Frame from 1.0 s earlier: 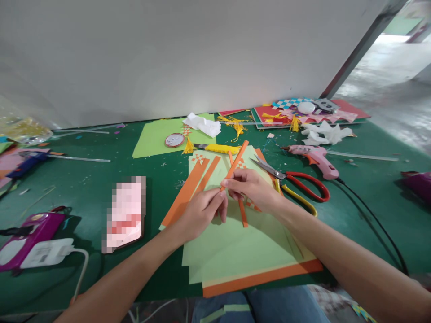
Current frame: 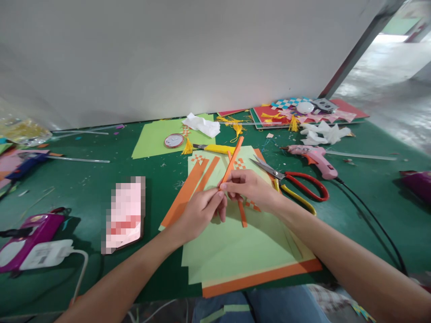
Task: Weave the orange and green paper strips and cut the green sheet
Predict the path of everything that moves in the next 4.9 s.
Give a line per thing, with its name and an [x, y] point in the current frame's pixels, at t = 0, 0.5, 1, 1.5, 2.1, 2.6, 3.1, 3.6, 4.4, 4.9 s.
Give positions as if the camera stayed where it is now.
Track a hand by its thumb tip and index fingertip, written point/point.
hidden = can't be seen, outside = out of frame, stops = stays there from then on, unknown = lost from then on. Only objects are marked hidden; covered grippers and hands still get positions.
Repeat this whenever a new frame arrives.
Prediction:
narrow folded orange paper strip: [226, 179] [229, 177] [230, 175] [229, 174] [233, 170] [231, 171] [235, 169] [235, 167] [236, 165] [240, 162]
left hand: [225, 191]/[225, 212] [225, 191]/[224, 211] [226, 193]/[225, 212] [225, 192]/[224, 213] [225, 194]/[224, 214] [225, 193]/[226, 211] [225, 192]/[225, 211] [225, 192]/[226, 208] [225, 192]/[229, 204] [226, 192]/[227, 209]

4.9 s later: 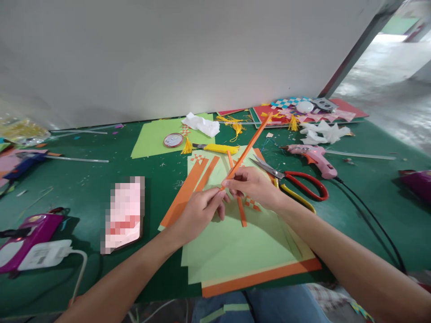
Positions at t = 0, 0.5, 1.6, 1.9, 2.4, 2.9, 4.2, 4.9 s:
narrow folded orange paper strip: [239, 161] [235, 161] [244, 155] [239, 151] [245, 148] [237, 149] [245, 149] [243, 155]
left hand: [225, 191]/[227, 208] [225, 191]/[226, 210] [224, 192]/[224, 209] [223, 192]/[221, 212] [219, 193]/[223, 212] [225, 194]/[223, 210] [227, 197]/[219, 211] [227, 201]/[217, 214]
right hand: [222, 183]/[231, 192] [220, 186]/[231, 193] [224, 181]/[232, 187] [222, 185]/[229, 192] [225, 181]/[233, 188] [223, 188]/[231, 193] [229, 197]/[229, 199] [236, 188]/[237, 189]

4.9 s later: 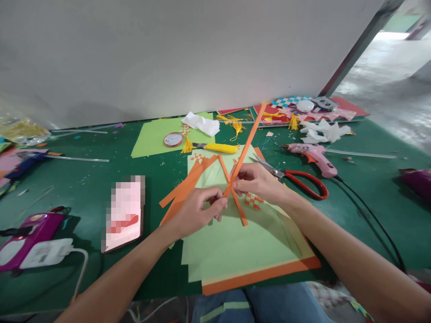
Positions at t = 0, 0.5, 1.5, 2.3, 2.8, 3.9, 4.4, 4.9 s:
narrow folded orange paper strip: [243, 154] [237, 161] [229, 174] [234, 176] [228, 183] [223, 189] stops
left hand: [227, 200]/[217, 213] [225, 195]/[222, 209] [224, 193]/[221, 207] [224, 198]/[223, 210] [226, 192]/[222, 209] [225, 194]/[223, 210] [222, 192]/[221, 207] [225, 193]/[224, 207]
right hand: [236, 187]/[237, 188] [225, 190]/[232, 194] [224, 192]/[229, 194] [235, 186]/[235, 188] [229, 194]/[229, 197] [223, 189]/[231, 197] [221, 190]/[226, 196] [228, 193]/[228, 198]

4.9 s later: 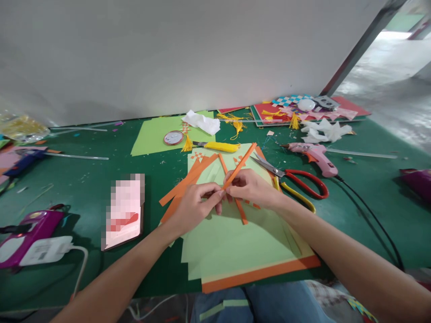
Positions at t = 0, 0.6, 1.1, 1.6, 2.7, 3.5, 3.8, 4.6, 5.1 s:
narrow folded orange paper strip: [222, 189] [220, 192] [217, 196] [214, 200] [204, 213] [196, 222] stops
right hand: [229, 192]/[229, 197] [237, 179]/[239, 182] [229, 193]/[228, 195] [232, 188]/[230, 188] [232, 187]/[230, 186] [225, 188]/[230, 191] [225, 184]/[229, 190] [223, 188]/[231, 193] [229, 182]/[233, 185]

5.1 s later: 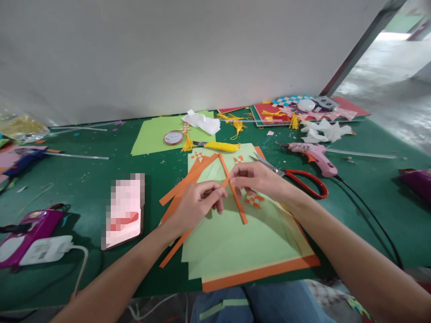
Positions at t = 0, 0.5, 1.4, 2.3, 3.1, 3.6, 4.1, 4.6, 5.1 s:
narrow folded orange paper strip: [195, 223] [197, 223] [198, 221] [236, 243] [239, 237] [239, 235] [231, 215] [223, 199] [216, 188]
left hand: [225, 191]/[224, 203] [228, 193]/[224, 209] [225, 186]/[224, 199] [225, 187]/[222, 195] [216, 180]/[216, 191] [225, 186]/[218, 199] [213, 175]/[210, 189] stops
right hand: [229, 181]/[233, 185] [230, 194]/[230, 196] [228, 182]/[230, 186] [228, 188]/[229, 191] [226, 193]/[230, 195] [223, 190]/[230, 193] [225, 195]/[227, 197] stops

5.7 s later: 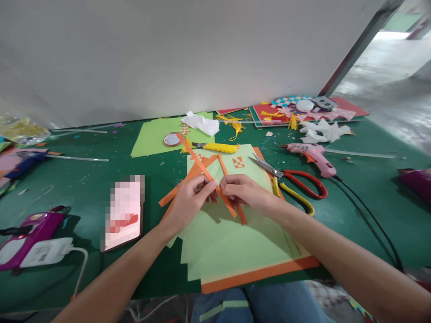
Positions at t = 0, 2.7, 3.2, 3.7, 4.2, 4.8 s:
narrow folded orange paper strip: [207, 174] [226, 201] stops
wide orange paper strip: [187, 179] [194, 172] [194, 172] [202, 179] [219, 181] [213, 190]
left hand: [218, 182]/[214, 195] [187, 178]/[191, 169] [186, 182]/[193, 167] [191, 164]/[194, 160] [229, 173]/[227, 183] [227, 176]/[233, 186]

